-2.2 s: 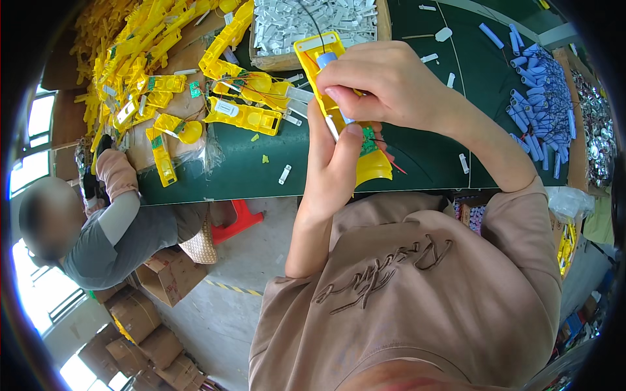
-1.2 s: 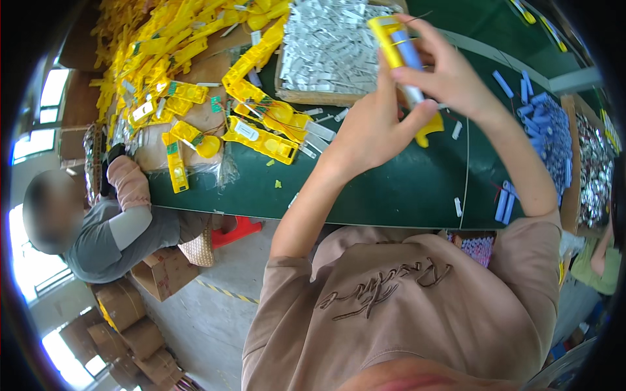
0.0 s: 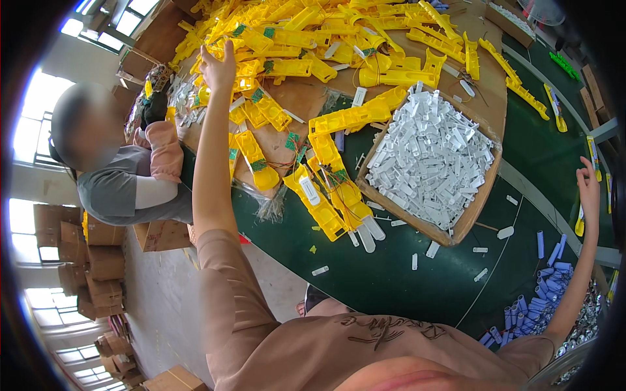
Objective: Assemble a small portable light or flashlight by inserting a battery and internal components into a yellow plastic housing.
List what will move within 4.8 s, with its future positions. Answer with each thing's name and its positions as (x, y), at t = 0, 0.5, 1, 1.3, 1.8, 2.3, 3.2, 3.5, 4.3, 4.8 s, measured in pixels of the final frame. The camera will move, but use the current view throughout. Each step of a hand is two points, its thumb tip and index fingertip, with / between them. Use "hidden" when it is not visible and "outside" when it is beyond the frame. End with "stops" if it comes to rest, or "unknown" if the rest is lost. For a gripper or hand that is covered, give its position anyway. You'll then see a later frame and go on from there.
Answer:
yellow flashlight housing: (339, 188) (339, 188) (339, 188) (339, 188) (339, 188) (339, 188) (339, 188) (380, 169) (508, 174) (478, 211)
white LED strip with loose wires: hidden hidden hidden hidden hidden hidden hidden (384, 241) (383, 254) (380, 245)
bunch of yellow housings: (256, 47) (277, 21) (293, 37) (322, 34) (329, 31) (332, 23) hidden hidden hidden hidden
left hand: (236, 45)/(205, 41) (281, 21)/(267, 7) (287, 6)/(260, 1) (337, 8)/outside (338, 42)/(319, 9) (314, 8)/outside (315, 153)/(343, 147) (326, 168)/(389, 167) (371, 271)/(380, 256) (364, 302)/(380, 287)
right hand: (578, 172)/(579, 158) (554, 151)/(554, 140) (556, 156)/(556, 144) (552, 167)/(552, 157) (556, 177)/(556, 168) (560, 208)/(559, 198) (483, 242)/(480, 226) (358, 199)/(370, 159) (479, 222)/(474, 198) (457, 243)/(453, 227)

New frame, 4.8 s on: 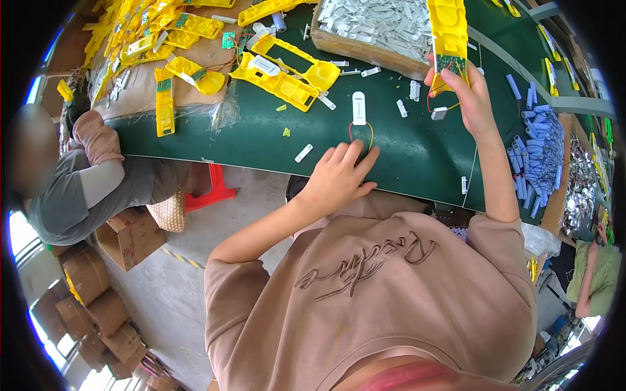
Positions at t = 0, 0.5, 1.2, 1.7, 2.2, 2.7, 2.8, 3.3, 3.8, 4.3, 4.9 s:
yellow flashlight housing: (449, 41) (467, 58) (417, 41) outside (415, 83) (389, 82) (394, 95) (427, 163) (424, 131) (437, 107) (427, 74)
white LED strip with loose wires: (359, 109) (218, 122) hidden hidden hidden hidden hidden hidden hidden hidden hidden
white LED module wired to circuit board: (439, 113) hidden hidden (448, 163) (481, 97) (452, 79) (439, 73) (465, 119) hidden hidden hidden
left hand: (367, 182)/(378, 154) (195, 109)/(198, 86) (362, 54)/(377, 21) (400, 37)/outside (412, 122)/(419, 92) (389, 118)/(386, 87) (390, 129)/(388, 101) (422, 194)/(431, 161) (417, 147)/(426, 129) (434, 124)/(425, 80) (434, 79)/(435, 64)
right hand: (443, 70)/(431, 60) (471, 100)/(445, 83) (458, 93)/(404, 75) (440, 178)/(422, 138) (490, 122)/(468, 131) (472, 84)/(454, 111) (465, 84)/(451, 104) (452, 117)/(458, 101) (453, 141)/(446, 102) (459, 107)/(459, 70) (464, 80)/(450, 59)

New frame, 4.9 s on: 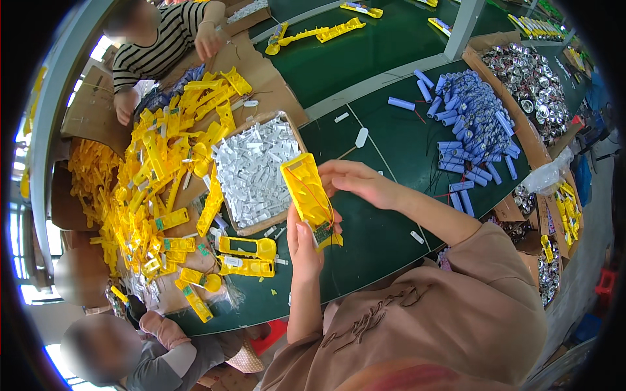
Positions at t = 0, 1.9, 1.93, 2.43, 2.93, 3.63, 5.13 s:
yellow flashlight housing: (310, 198) (257, 283) (256, 282) (249, 265) (278, 239) (245, 243) (301, 263)
left hand: (298, 224)/(307, 190) (258, 304)/(258, 276) (256, 305)/(256, 277) (238, 283)/(250, 252) (283, 257)/(267, 234) (259, 249)/(237, 235) (321, 282)/(291, 256)
right hand: (332, 180)/(314, 171) (175, 262)/(165, 261) (172, 264)/(161, 263) (244, 191)/(243, 189) (297, 245)/(301, 239) (288, 222)/(284, 220) (284, 243)/(277, 232)

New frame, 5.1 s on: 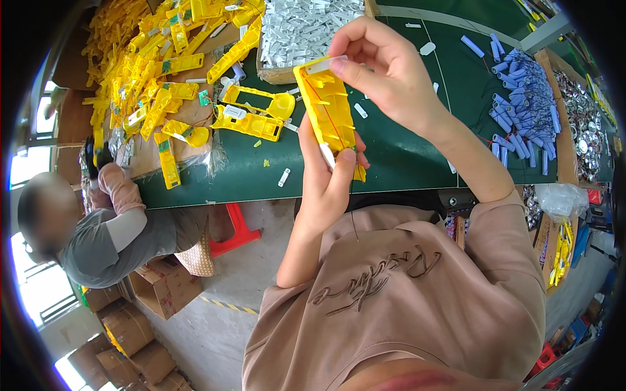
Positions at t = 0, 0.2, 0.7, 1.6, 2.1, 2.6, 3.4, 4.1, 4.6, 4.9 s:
yellow flashlight housing: (331, 117) (334, 116) (338, 117) (310, 123) (344, 101) (356, 115) (357, 121) (363, 129) (360, 123) (335, 115)
small white plastic clip: (326, 65) (325, 71) (381, 116) stops
blue cylindrical battery: hidden hidden hidden hidden (423, 49) (362, 108) (358, 103) (367, 110) (363, 103) (334, 103)
left hand: (345, 150)/(322, 106) (347, 151)/(326, 105) (345, 141)/(336, 108) (317, 139)/(306, 112) (354, 122)/(340, 91) (366, 137)/(351, 98) (364, 133)/(354, 103) (364, 148)/(365, 110) (364, 147)/(358, 104) (344, 139)/(336, 104)
right hand: (334, 67)/(331, 53) (330, 68)/(321, 58) (469, 75)/(466, 69) (433, 59)/(435, 51) (431, 46)/(418, 25) (364, 100)/(354, 80) (355, 105)/(349, 97) (363, 140)/(357, 116) (358, 128)/(356, 110) (412, 81)/(401, 76)

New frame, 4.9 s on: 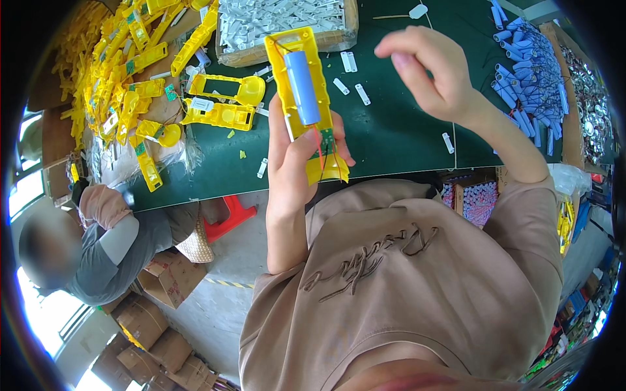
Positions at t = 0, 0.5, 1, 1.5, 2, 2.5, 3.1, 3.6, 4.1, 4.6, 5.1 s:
yellow flashlight housing: (304, 103) (283, 114) (295, 113) (295, 113) (289, 109) (287, 116) (292, 120) (308, 127) (314, 132) (304, 127) (295, 125)
small white plastic clip: (363, 94) (363, 94) (363, 94) (363, 94) (363, 94) (362, 95) (361, 91) (391, 118) (385, 120) (326, 124) (342, 146)
blue cylindrical battery: (302, 88) (279, 100) (291, 101) (291, 101) (283, 98) (283, 104) (287, 106) (305, 115) (313, 126) (302, 120) (300, 128)
left hand: (315, 132)/(306, 87) (288, 131)/(287, 100) (298, 131)/(296, 100) (298, 133)/(295, 102) (291, 124)/(291, 98) (287, 132)/(292, 106) (294, 137)/(295, 107) (313, 154)/(309, 111) (325, 172)/(310, 110) (320, 165)/(300, 107) (321, 177)/(288, 113)
right hand: (397, 53)/(383, 48) (401, 39)/(400, 32) (405, 28)/(404, 17) (399, 13)/(396, 6) (411, 34)/(405, 28) (370, 93)/(358, 87) (367, 87)/(363, 88) (388, 110)/(376, 102) (398, 106)/(385, 100) (338, 123)/(333, 106) (371, 129)/(386, 103)

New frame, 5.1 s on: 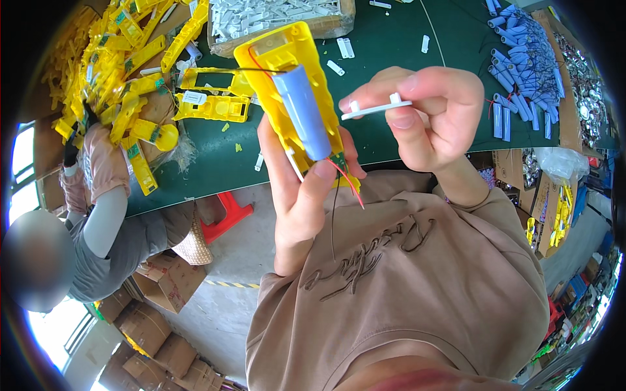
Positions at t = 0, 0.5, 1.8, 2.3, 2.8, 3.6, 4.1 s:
yellow flashlight housing: (298, 109) (322, 105) outside outside outside outside outside
small white plastic clip: (377, 109) (320, 44) hidden outside outside outside outside
blue cylindrical battery: (303, 112) (331, 113) hidden (322, 50) (339, 57) (345, 38) outside
left hand: (328, 163)/(289, 98) (339, 155)/(303, 94) (331, 81)/(344, 17) (319, 86)/(306, 31) (336, 100)/(336, 44) (340, 74)/(333, 32) (375, 26)/outside
right hand: (382, 108)/(398, 81) (342, 38)/(344, 38) outside outside (371, 1)/outside outside outside/(358, 12)

